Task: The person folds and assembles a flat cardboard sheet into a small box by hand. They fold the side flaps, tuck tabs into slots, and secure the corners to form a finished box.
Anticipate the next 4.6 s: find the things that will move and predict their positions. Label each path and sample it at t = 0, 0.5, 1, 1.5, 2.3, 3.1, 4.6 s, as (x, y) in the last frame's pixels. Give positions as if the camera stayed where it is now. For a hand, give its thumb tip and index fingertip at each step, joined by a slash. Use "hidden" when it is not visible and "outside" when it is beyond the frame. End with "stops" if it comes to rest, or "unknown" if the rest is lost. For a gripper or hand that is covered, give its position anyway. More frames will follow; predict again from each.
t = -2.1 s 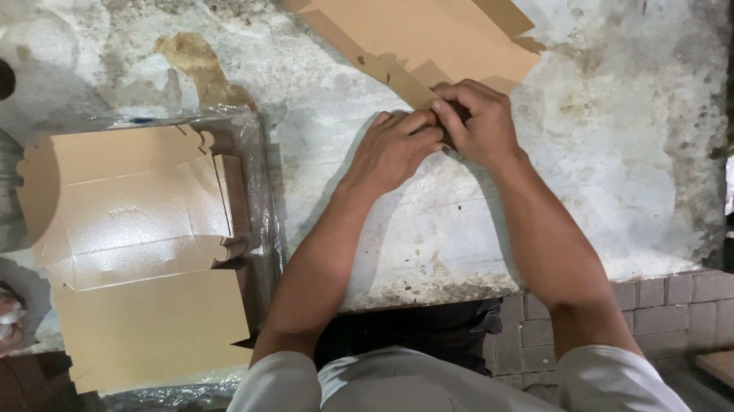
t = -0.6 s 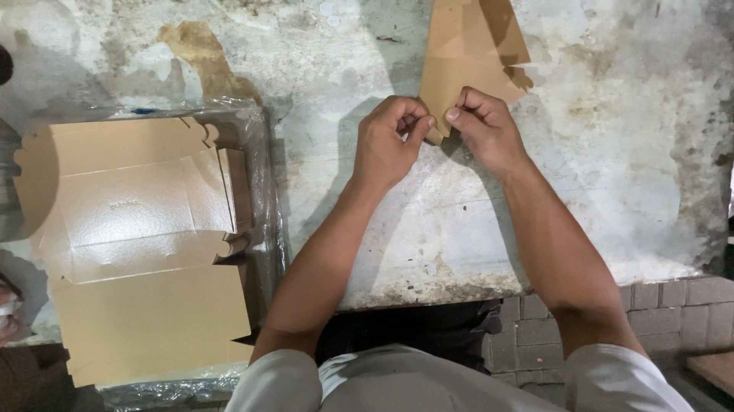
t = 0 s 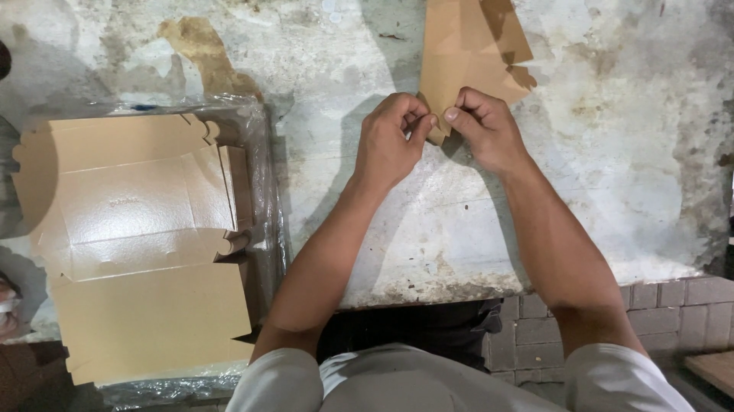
brown cardboard box blank: (470, 57) (468, 59) (477, 59) (484, 62) (468, 62) (437, 52) (432, 55)
left hand: (432, 116)/(425, 119) (435, 114)/(426, 109) (435, 118)/(432, 108) (427, 116)/(429, 105) (443, 119)/(414, 71) (448, 131)/(449, 95) (421, 118)/(407, 120)
right hand: (447, 109)/(450, 124) (446, 114)/(454, 118) (448, 118)/(454, 123) (439, 123)/(445, 122) (412, 154)/(423, 126) (427, 131)/(433, 104) (443, 122)/(435, 103)

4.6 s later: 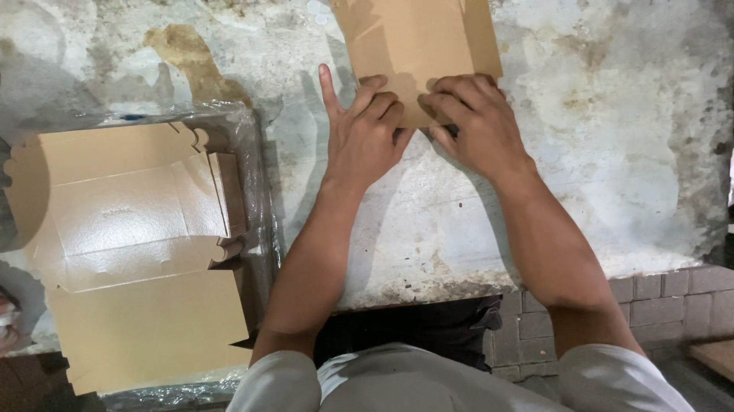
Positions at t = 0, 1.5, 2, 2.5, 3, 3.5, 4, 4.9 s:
brown cardboard box blank: (419, 51) (383, 48) (373, 48) (379, 47) (399, 40) stops
left hand: (411, 116)/(396, 118) (418, 110)/(384, 126) (411, 109)/(387, 126) (365, 94)/(376, 96) (409, 114)/(423, 96) (391, 114)/(399, 120) (389, 106)/(395, 109) (393, 111)/(402, 127)
right hand: (434, 119)/(424, 100) (448, 99)/(481, 54) (451, 96)/(457, 49) (462, 90)/(460, 90) (429, 102)/(428, 78) (436, 102)/(432, 98) (439, 105)/(439, 88) (453, 93)/(440, 90)

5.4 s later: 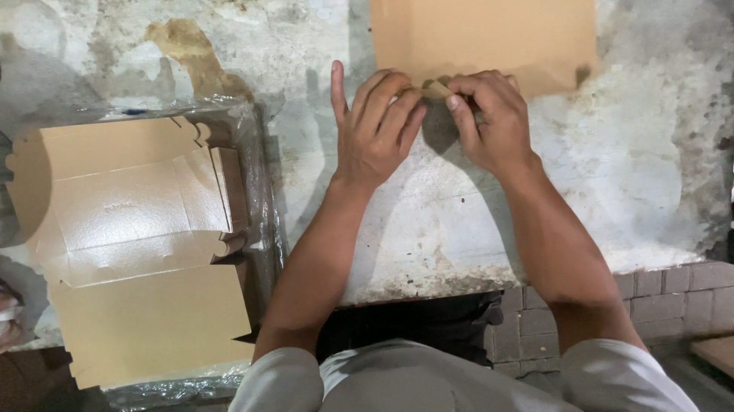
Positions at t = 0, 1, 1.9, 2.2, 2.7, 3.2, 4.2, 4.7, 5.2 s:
brown cardboard box blank: (482, 40) (484, 142) (483, 145) (486, 146) (484, 148) (485, 149) (485, 150) (481, 152) (481, 157)
left hand: (424, 100)/(417, 96) (425, 99)/(410, 69) (397, 102)/(419, 89) (411, 104)/(417, 103) (416, 106)/(415, 105) (411, 111)/(420, 110) (405, 102)/(401, 77) (383, 111)/(390, 84) (380, 108)/(390, 97)
right hand: (455, 96)/(448, 91) (448, 104)/(450, 107) (431, 101)/(433, 110) (431, 101)/(443, 117) (429, 103)/(425, 113) (426, 109)/(435, 91) (418, 117)/(415, 98) (399, 150)/(396, 102) (395, 156)/(388, 112)

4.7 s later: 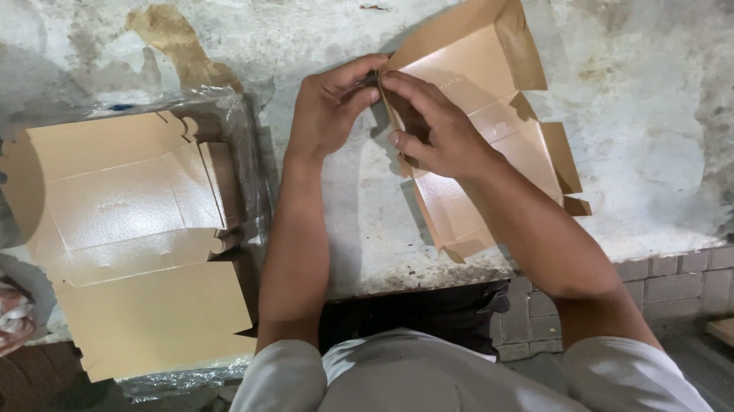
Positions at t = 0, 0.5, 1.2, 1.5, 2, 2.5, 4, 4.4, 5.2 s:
brown cardboard box blank: (482, 132) (482, 138) (470, 134) (463, 132) (460, 137) (452, 112) outside outside (348, 5)
left hand: (375, 91)/(382, 60) (372, 88)/(382, 75) (373, 89)/(387, 78) (398, 94)/(410, 48) (384, 96)/(399, 97) (349, 74)/(358, 36) (398, 69)/(387, 67) (415, 72)/(414, 68) (396, 89)/(394, 50)
right hand: (394, 133)/(388, 80) (389, 139)/(381, 91) (480, 48)/(490, 17) (499, 29)/(493, 5) (512, 5)/(500, 19) (571, 52)/(577, 61) outside (444, 11)/outside (414, 39)/(444, 15)

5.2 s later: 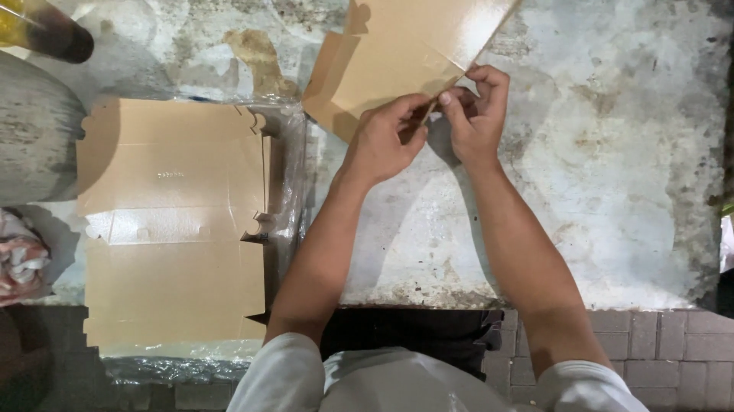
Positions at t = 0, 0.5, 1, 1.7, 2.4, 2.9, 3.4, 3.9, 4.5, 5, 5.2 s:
brown cardboard box blank: (399, 59) (387, 77) (374, 78) (375, 85) stops
left hand: (425, 129)/(429, 99) (414, 115)/(416, 106) (418, 109)/(416, 97) (408, 115)/(413, 122) (410, 116)/(416, 116) (414, 117)/(418, 118) (415, 119)/(417, 121) (416, 120)/(418, 117) stops
right hand: (446, 93)/(472, 80) (433, 102)/(441, 82) (430, 109)/(428, 93) (424, 107)/(424, 101) (421, 115)/(423, 105) (421, 117)/(435, 111) (421, 120)/(432, 115) (421, 118)/(430, 114) (424, 114)/(429, 113) (421, 118)/(427, 115) (418, 120)/(425, 115)

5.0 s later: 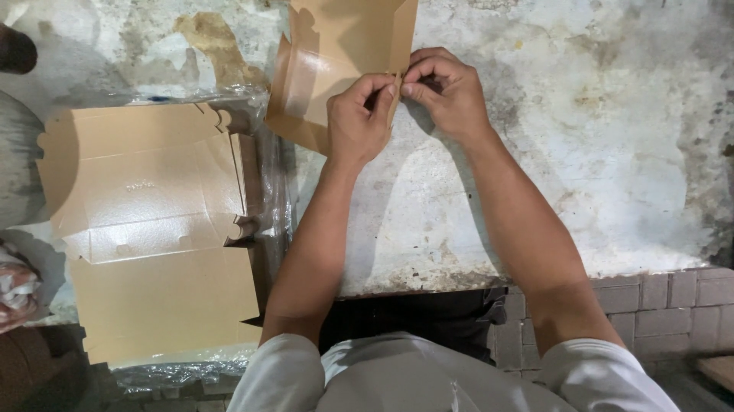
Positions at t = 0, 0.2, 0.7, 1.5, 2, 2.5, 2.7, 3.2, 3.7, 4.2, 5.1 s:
brown cardboard box blank: (341, 59) (341, 59) (344, 60) (340, 63) (340, 65) (336, 66) (340, 67) (346, 73) (345, 75) (340, 70) (339, 71)
left hand: (390, 88)/(395, 85) (393, 89)/(397, 83) (397, 95)/(406, 66) (403, 92)/(377, 117) (394, 99)/(397, 81) (389, 89)/(395, 78) (393, 88)/(402, 85) (390, 86)/(377, 116) (392, 87)/(383, 115) (379, 83)/(365, 113) (388, 85)/(386, 101)
right hand: (400, 86)/(406, 81) (397, 88)/(404, 82) (401, 90)/(408, 62) (398, 90)/(406, 73) (406, 82)/(409, 64) (402, 83)/(406, 75) (410, 73)/(414, 75) (404, 77)/(415, 76) (403, 77)/(415, 77) (395, 88)/(412, 85) (409, 84)/(428, 69)

